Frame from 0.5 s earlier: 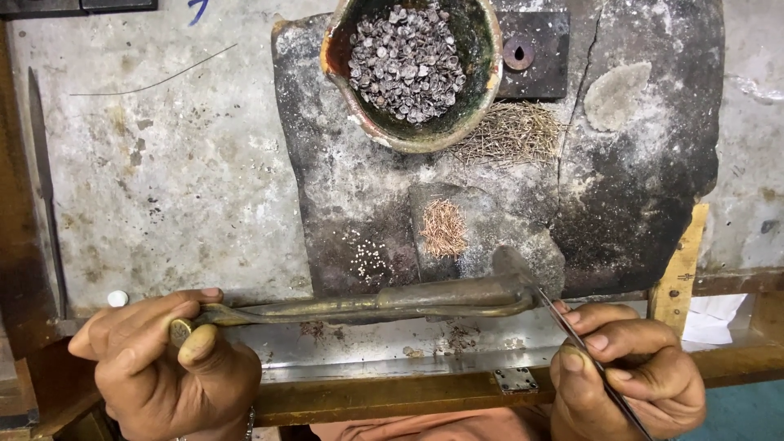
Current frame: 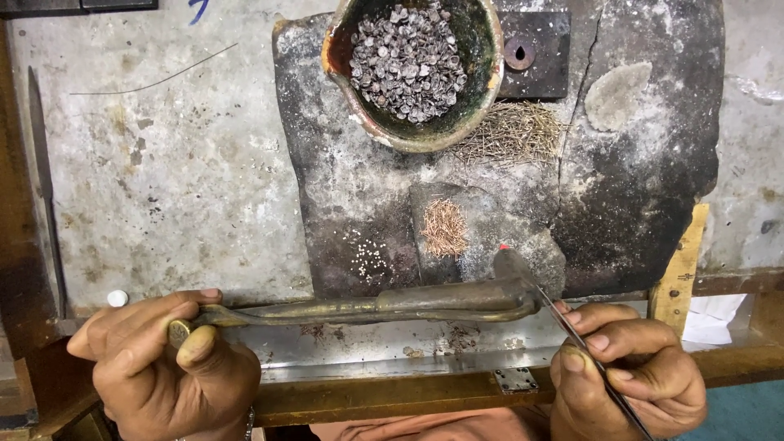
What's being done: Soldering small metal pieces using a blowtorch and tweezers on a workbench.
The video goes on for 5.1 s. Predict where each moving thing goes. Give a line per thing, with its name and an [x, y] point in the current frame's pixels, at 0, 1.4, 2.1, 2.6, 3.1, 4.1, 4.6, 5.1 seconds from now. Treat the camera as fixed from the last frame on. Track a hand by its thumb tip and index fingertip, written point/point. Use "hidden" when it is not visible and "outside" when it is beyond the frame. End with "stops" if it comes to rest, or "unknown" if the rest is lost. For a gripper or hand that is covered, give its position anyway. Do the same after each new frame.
brass blowtorch: [368, 306] [329, 292] [326, 292] [322, 286] [331, 287] [364, 299] [368, 298] [366, 308]
steel tweezers: [594, 364] [608, 354] [674, 205] [685, 170] [658, 317] [584, 343] [605, 335] [610, 333]
left hand: [198, 335]/[180, 315] [147, 332]/[143, 315] [149, 334]/[140, 320] [151, 327]/[137, 320] [163, 326]/[153, 315] [200, 334]/[187, 316] [208, 331]/[191, 313] [193, 330]/[184, 312]
right hand: [571, 354]/[612, 383] [608, 375]/[661, 391] [666, 195]/[721, 200] [648, 167]/[723, 162] [642, 303]/[691, 323] [577, 348]/[618, 387] [598, 335]/[639, 361] [601, 331]/[644, 356]

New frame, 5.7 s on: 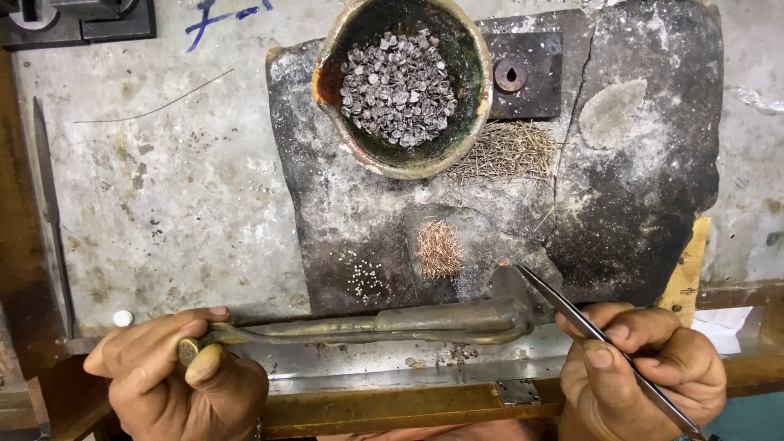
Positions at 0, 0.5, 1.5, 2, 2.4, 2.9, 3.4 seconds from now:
brass blowtorch: [365, 326] [366, 325] [364, 323] [336, 321] [323, 314] [317, 300] [318, 298]
steel tweezers: [610, 350] [610, 350] [611, 349] [610, 348] [607, 398] [608, 433] [724, 252]
left hand: [191, 346]/[192, 330] [185, 339]/[193, 328] [191, 345]/[190, 329] [162, 338]/[182, 326] [152, 352]/[150, 338] [157, 350]/[150, 336] [154, 363]/[149, 342]
right hand: [601, 349]/[646, 375] [599, 352]/[643, 373] [601, 352]/[643, 371] [601, 353]/[642, 371] [662, 437]/[670, 437] outside [688, 247]/[758, 241]

